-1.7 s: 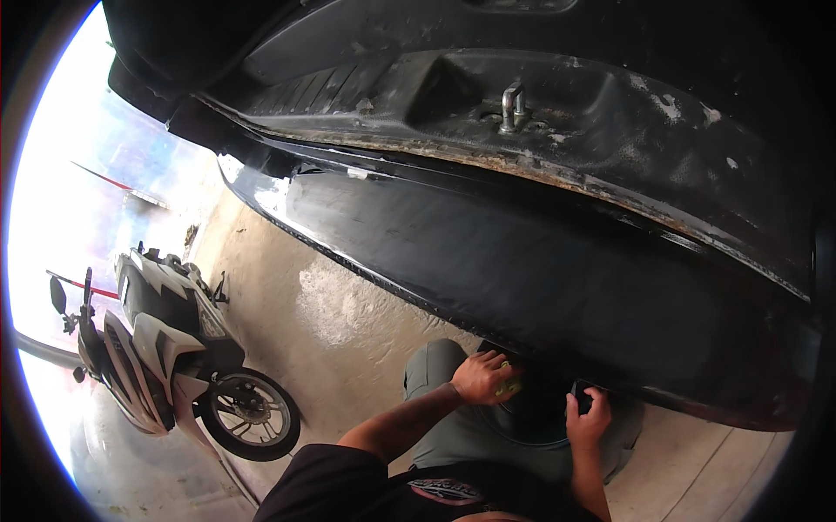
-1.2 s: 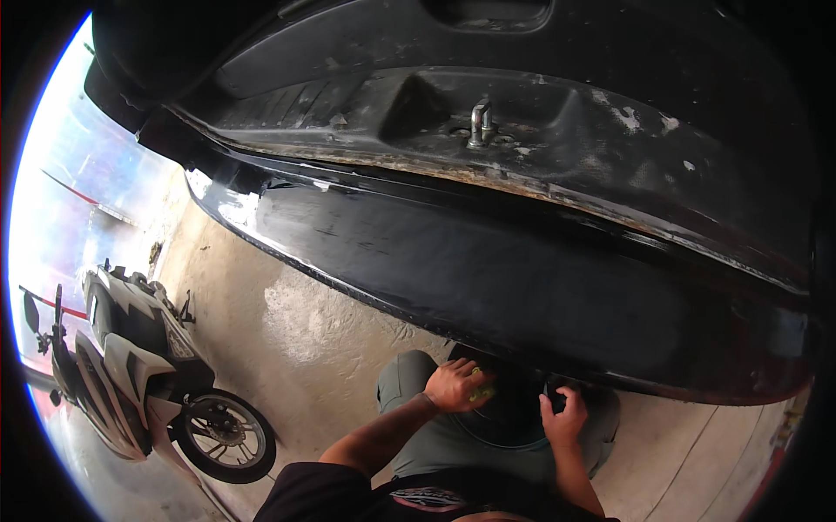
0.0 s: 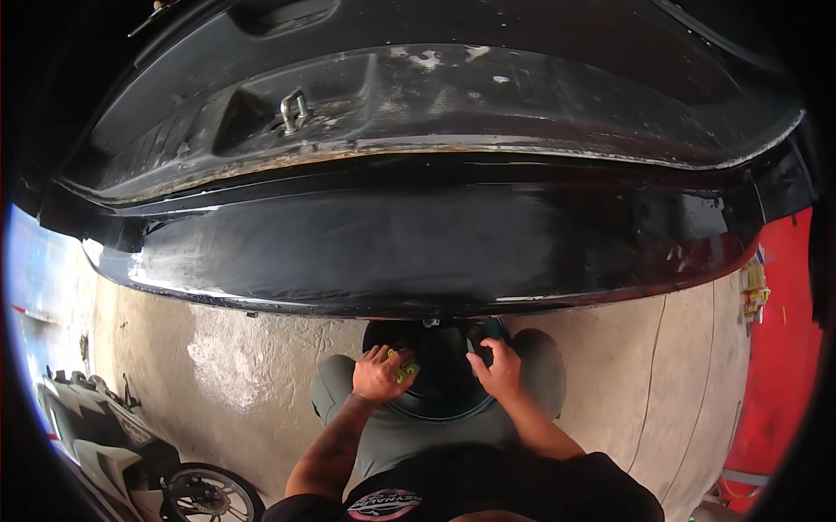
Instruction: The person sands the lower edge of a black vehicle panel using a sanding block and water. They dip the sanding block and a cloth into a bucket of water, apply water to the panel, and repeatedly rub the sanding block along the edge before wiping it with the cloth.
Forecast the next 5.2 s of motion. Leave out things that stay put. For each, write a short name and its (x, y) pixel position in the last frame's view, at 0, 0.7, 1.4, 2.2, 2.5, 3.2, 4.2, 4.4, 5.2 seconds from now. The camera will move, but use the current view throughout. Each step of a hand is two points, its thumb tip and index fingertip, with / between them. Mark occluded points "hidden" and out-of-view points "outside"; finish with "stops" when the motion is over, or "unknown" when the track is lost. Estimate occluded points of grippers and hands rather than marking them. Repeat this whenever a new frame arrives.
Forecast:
yellow-green cloth: (405, 371) (401, 369) (401, 366) (405, 365) (406, 366) (411, 361) (486, 354) (484, 354) (479, 352)
sanding block with gray sandpaper: (479, 347) (473, 349) (475, 352) (477, 343) (477, 343) (478, 344) (502, 387) stops
left hand: (412, 368)/(409, 347) (410, 367)/(408, 347) (410, 366)/(405, 346) (413, 367)/(408, 345) (414, 365)/(410, 344) (417, 362)/(413, 340) (308, 306)/(284, 247) (294, 260)/(272, 203) (298, 267)/(280, 212)
right hand: (469, 351)/(483, 340) (463, 352)/(478, 341) (464, 352)/(479, 342) (467, 351)/(481, 340) (468, 350)/(482, 340) (470, 351)/(482, 331) (517, 333)/(488, 325) (512, 334)/(485, 325) (509, 330)/(480, 323)

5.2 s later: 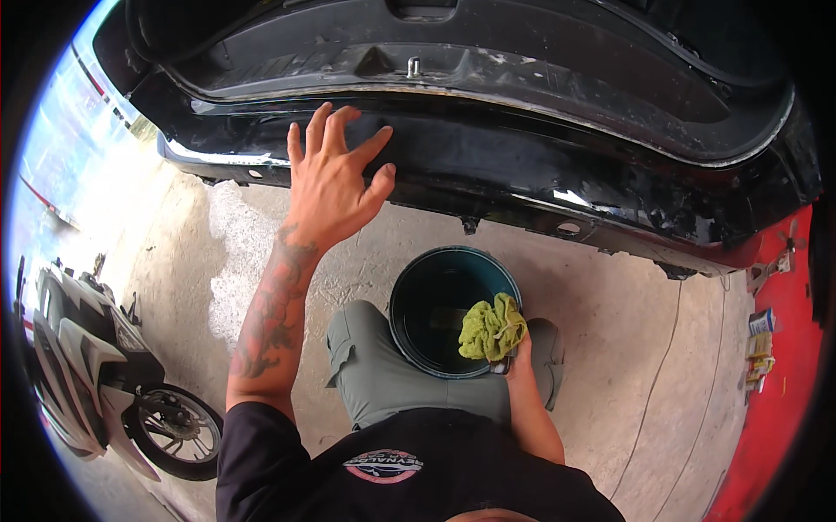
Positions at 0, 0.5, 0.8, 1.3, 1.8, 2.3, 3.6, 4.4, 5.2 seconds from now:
yellow-green cloth: (491, 329) (490, 330) (490, 329) (435, 281) (438, 315) (446, 317) stops
sanding block with gray sandpaper: (500, 365) (500, 365) (498, 365) (476, 309) (488, 304) (512, 295) (414, 142) (409, 138) (413, 149)
left hand: (385, 164)/(381, 128) (379, 162)/(380, 125) (408, 280)/(406, 255) (437, 290)/(430, 265) (425, 311)/(440, 293) (431, 317)/(445, 296) stops
right hand: (522, 312)/(498, 303) (519, 314)/(495, 303) (517, 314)/(492, 303) (474, 285)/(465, 290) (472, 335)/(473, 330) (500, 307)/(516, 270) (413, 162)/(418, 133) (415, 158)/(410, 127) (416, 167)/(410, 138)

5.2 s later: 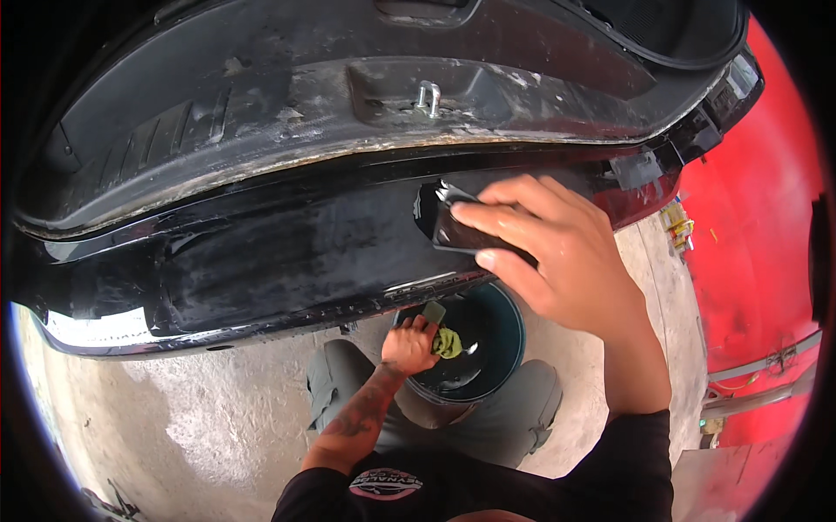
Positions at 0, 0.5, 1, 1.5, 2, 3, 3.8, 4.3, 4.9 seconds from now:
sanding block with gray sandpaper: (475, 224) (478, 217) (473, 207) (482, 238) (460, 205) (509, 245) (480, 228) (481, 213) (472, 225)
right hand: (487, 247)/(467, 211) (490, 246)/(479, 205) (487, 233)/(477, 192) (488, 253)/(478, 214) (476, 229)/(458, 195) (522, 266)/(513, 221) (504, 255)/(486, 212) (514, 231)/(483, 199) (506, 240)/(475, 211)

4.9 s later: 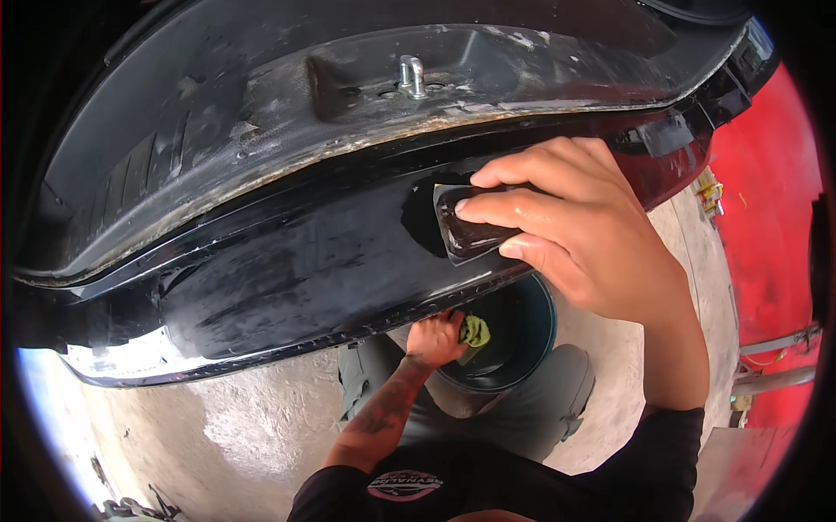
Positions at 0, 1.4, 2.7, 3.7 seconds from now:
sanding block with gray sandpaper: (478, 221) (453, 210) (428, 253) (495, 219)
right hand: (520, 235)/(479, 204) (502, 228)/(461, 195) (472, 262)/(429, 236) (525, 245)/(492, 204)

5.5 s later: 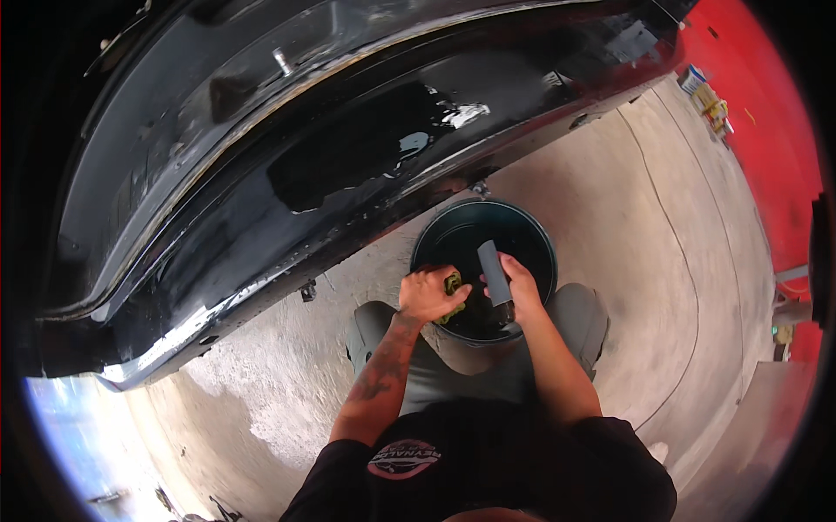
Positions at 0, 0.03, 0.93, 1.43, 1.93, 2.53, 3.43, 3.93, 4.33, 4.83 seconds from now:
yellow-green cloth: (452, 295) (452, 297) (447, 305) (449, 310) (451, 307) (450, 308) (453, 306) (453, 302) (450, 311) (445, 313)
sanding block with gray sandpaper: (496, 278) (494, 279) (471, 297) (572, 216) (529, 90) (520, 88) (514, 75) (482, 283) (471, 295) (453, 277)
left hand: (460, 284)/(455, 276) (462, 284)/(455, 276) (456, 267)/(444, 272) (463, 275)/(448, 276) (466, 273)/(452, 274) (468, 272)/(452, 274) (469, 271)/(453, 274) (473, 278)/(462, 252) (471, 288)/(460, 270) (453, 283)/(431, 288)
right hand: (511, 248)/(495, 248) (505, 251)/(491, 251) (462, 272)/(459, 264) (562, 220)/(573, 187) (530, 101)/(516, 61) (523, 94)/(508, 62) (536, 93)/(513, 59) (484, 267)/(492, 238) (469, 273)/(474, 252) (473, 288)/(491, 262)

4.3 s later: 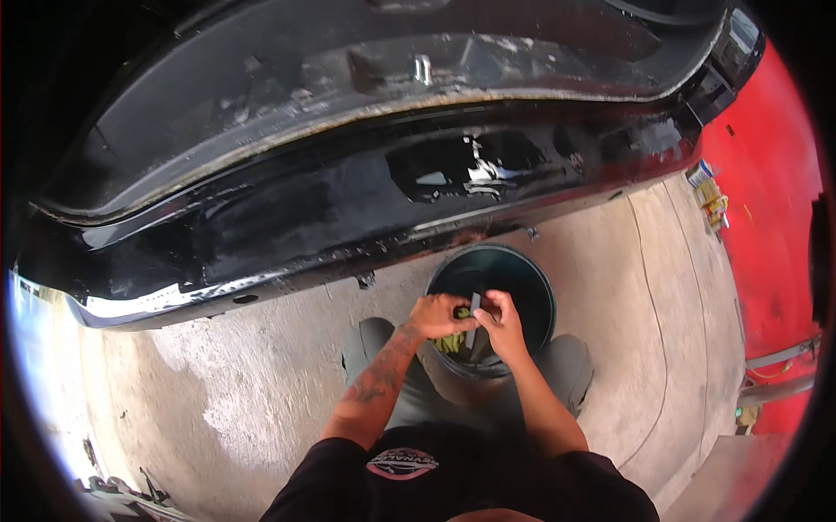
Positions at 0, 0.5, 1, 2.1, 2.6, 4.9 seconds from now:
yellow-green cloth: (451, 338) (445, 339) (451, 339) (437, 344) (447, 341) (432, 322)
sanding block with gray sandpaper: (474, 326) (460, 308) (465, 304) hidden (458, 302) (448, 277)
green soap-like bar: hidden hidden (505, 307) (408, 108) (627, 271) (510, 323)
left hand: (477, 319)/(467, 302) (459, 313)/(436, 313) (464, 315)/(443, 314) (453, 318)/(438, 308) (463, 317)/(450, 299) (448, 274)/(442, 266)
right hand: (477, 306)/(485, 288) (468, 325)/(488, 304) (512, 301)/(515, 293) (423, 176)/(424, 159) (621, 269)/(624, 255) (482, 314)/(503, 305)

